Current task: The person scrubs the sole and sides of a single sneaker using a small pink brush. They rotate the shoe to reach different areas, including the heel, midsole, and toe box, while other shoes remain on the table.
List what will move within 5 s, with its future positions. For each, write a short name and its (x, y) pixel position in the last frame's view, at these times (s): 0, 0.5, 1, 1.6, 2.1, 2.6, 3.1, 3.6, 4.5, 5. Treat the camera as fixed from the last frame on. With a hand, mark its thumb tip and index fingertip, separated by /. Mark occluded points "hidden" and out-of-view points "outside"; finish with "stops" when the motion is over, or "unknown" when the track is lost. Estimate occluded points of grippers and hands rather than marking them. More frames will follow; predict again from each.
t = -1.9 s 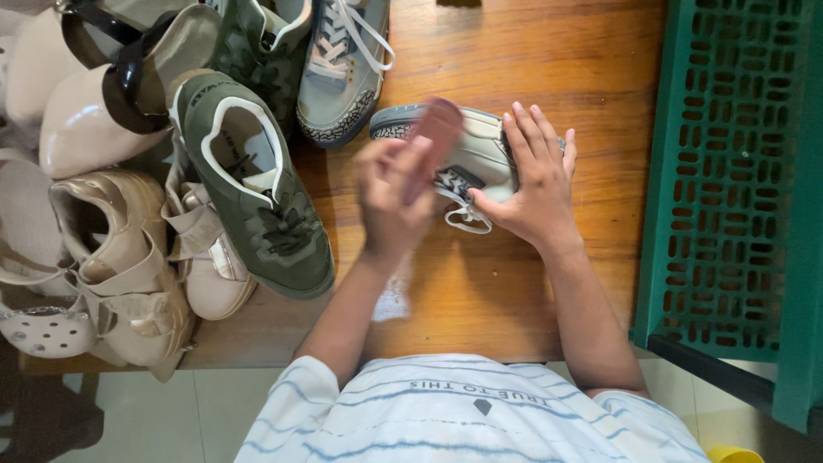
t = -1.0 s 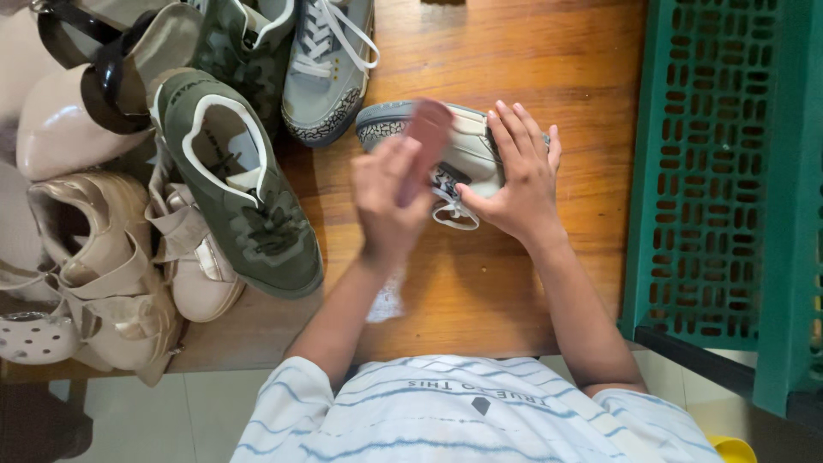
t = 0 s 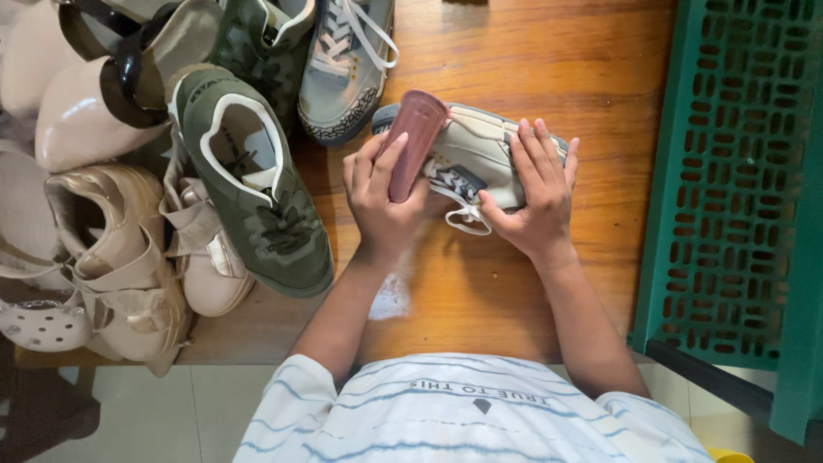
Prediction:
pink scrub brush: (414, 144) (465, 173) (462, 170) (445, 155) (480, 177) (430, 152) (427, 154) (475, 181) (431, 157) (430, 156)
left hand: (431, 183)/(422, 145) (450, 199)/(448, 158) (449, 200)/(448, 157) (448, 187)/(439, 149) (459, 201)/(458, 162) (443, 188)/(436, 148) (442, 181)/(428, 145) (459, 198)/(456, 163) (442, 189)/(437, 153) (442, 188)/(433, 152)

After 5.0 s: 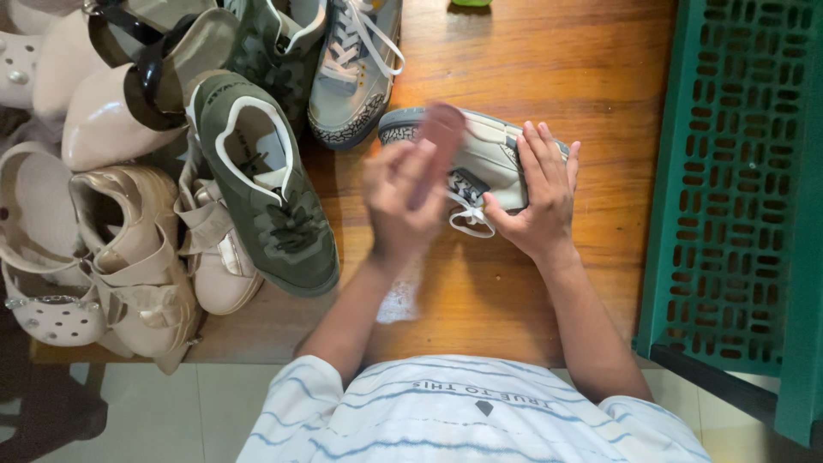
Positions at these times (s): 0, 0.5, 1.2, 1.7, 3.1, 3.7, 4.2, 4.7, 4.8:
pink scrub brush: (432, 154) (478, 179) (458, 170) (473, 178) (464, 172) (423, 146) (467, 173) (461, 165) (425, 145)
left hand: (444, 186)/(434, 150) (464, 200)/(460, 163) (455, 193)/(452, 154) (462, 195)/(460, 158) (458, 195)/(454, 155) (447, 181)/(432, 146) (463, 194)/(457, 160) (457, 189)/(454, 152) (447, 183)/(441, 146)
right hand: (486, 197)/(517, 135) (487, 196)/(517, 136) (488, 197)/(517, 137) (488, 198)/(517, 137) (488, 196)/(517, 135) (487, 195)/(519, 133) (488, 196)/(519, 135) (472, 206)/(520, 130) (469, 208)/(518, 131)

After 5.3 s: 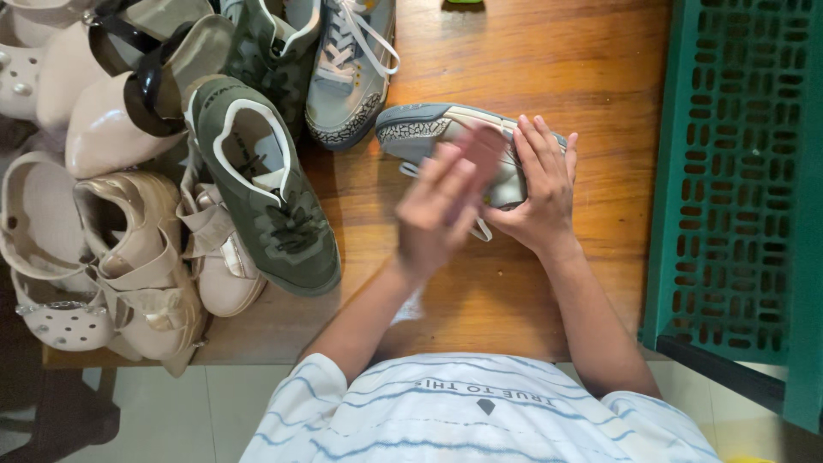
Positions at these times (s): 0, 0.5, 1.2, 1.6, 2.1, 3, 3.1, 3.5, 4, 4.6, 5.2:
pink scrub brush: (469, 172) (459, 166) (481, 176) (471, 172) (424, 151) (452, 168) (469, 175) (462, 172) (422, 146) (481, 177) (443, 154)
grey sneaker with white laces: (468, 149) (484, 154) (467, 147) (464, 147) (471, 154) (485, 157) (464, 148) (470, 151) (472, 152) (467, 148) (480, 151)
left hand: (461, 192)/(457, 154) (453, 188)/(450, 151) (464, 195)/(460, 156) (456, 194)/(450, 154) (444, 179)/(432, 142) (449, 190)/(442, 151) (457, 196)/(451, 156) (454, 192)/(448, 154) (441, 177)/(430, 141) (464, 197)/(462, 158) (454, 184)/(443, 145)

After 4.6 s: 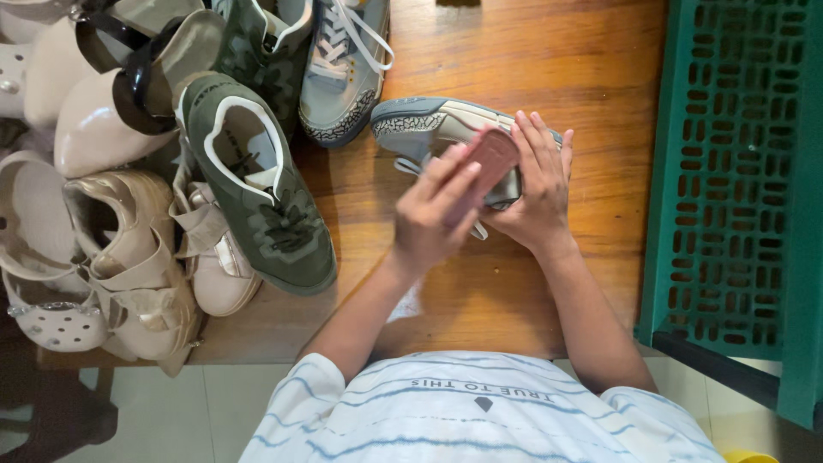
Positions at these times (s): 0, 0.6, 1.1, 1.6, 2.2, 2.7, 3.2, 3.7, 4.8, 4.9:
pink scrub brush: (477, 175) (439, 152) (476, 176) (424, 149) (471, 172) (445, 152) (407, 114) (501, 156) (538, 126) (474, 152)
left hand: (460, 195)/(458, 156) (450, 182)/(439, 143) (457, 195)/(454, 156) (444, 180)/(431, 143) (456, 193)/(450, 154) (441, 181)/(434, 138) (424, 147)/(414, 101) (475, 205)/(489, 114) (456, 162)/(429, 109) (455, 162)/(431, 108)
right hand: (468, 200)/(511, 124) (468, 202)/(515, 124) (469, 200)/(513, 126) (466, 206)/(513, 129) (469, 199)/(513, 122) (459, 206)/(549, 115) (456, 211)/(554, 122) (492, 181)/(525, 126) (527, 155)/(549, 109) (487, 179)/(500, 137)

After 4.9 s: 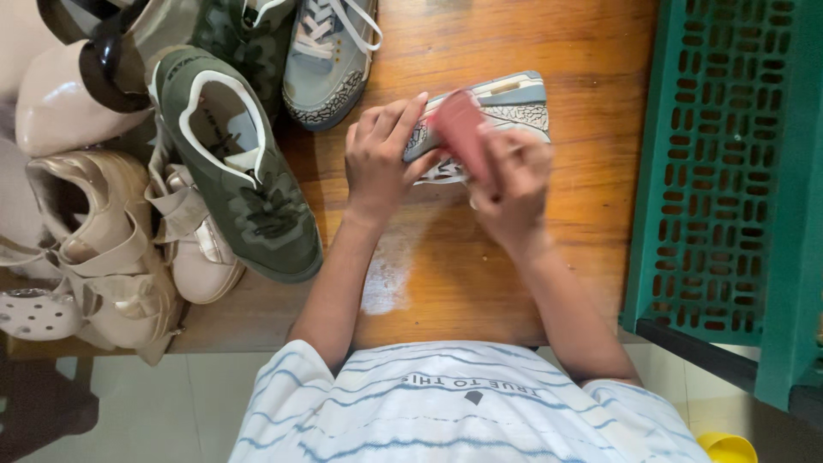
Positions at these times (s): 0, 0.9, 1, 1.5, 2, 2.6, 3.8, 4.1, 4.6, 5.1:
pink scrub brush: (468, 141) (474, 142) (506, 124) (553, 110) (554, 115) (472, 144) (476, 143) (526, 119) (479, 141) (466, 153)
left hand: (448, 152)/(424, 94) (446, 160)/(424, 102) (446, 160)/(424, 103) (446, 161)/(424, 105) (445, 161)/(425, 107) (442, 161)/(424, 105) (442, 162)/(422, 106) (444, 161)/(423, 107) (442, 161)/(422, 106) (443, 170)/(423, 111)
right hand: (482, 169)/(495, 126) (490, 168)/(495, 128) (507, 155)/(521, 113) (521, 138)/(546, 97) (525, 136)/(555, 100) (487, 162)/(496, 127) (488, 165)/(496, 128) (511, 151)/(526, 109) (485, 170)/(493, 127) (479, 169)/(480, 137)

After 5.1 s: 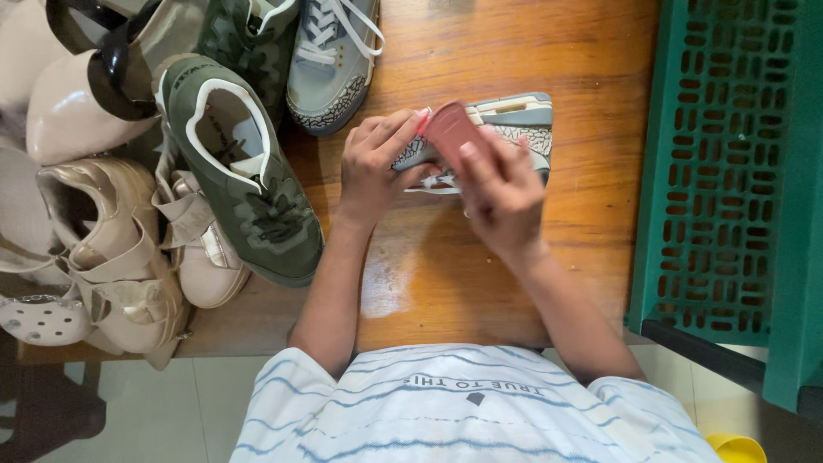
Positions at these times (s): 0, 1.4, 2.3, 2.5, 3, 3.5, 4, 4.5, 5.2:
pink scrub brush: (465, 154) (542, 120) (535, 123) (477, 147) (527, 124) (541, 120) (492, 138) (476, 146) (512, 128)
right hand: (479, 171)/(480, 138) (516, 148)/(533, 110) (511, 157)/(528, 116) (483, 173)/(490, 133) (508, 154)/(524, 116) (513, 152)/(531, 110) (496, 165)/(505, 125) (487, 167)/(494, 131) (504, 158)/(517, 119)

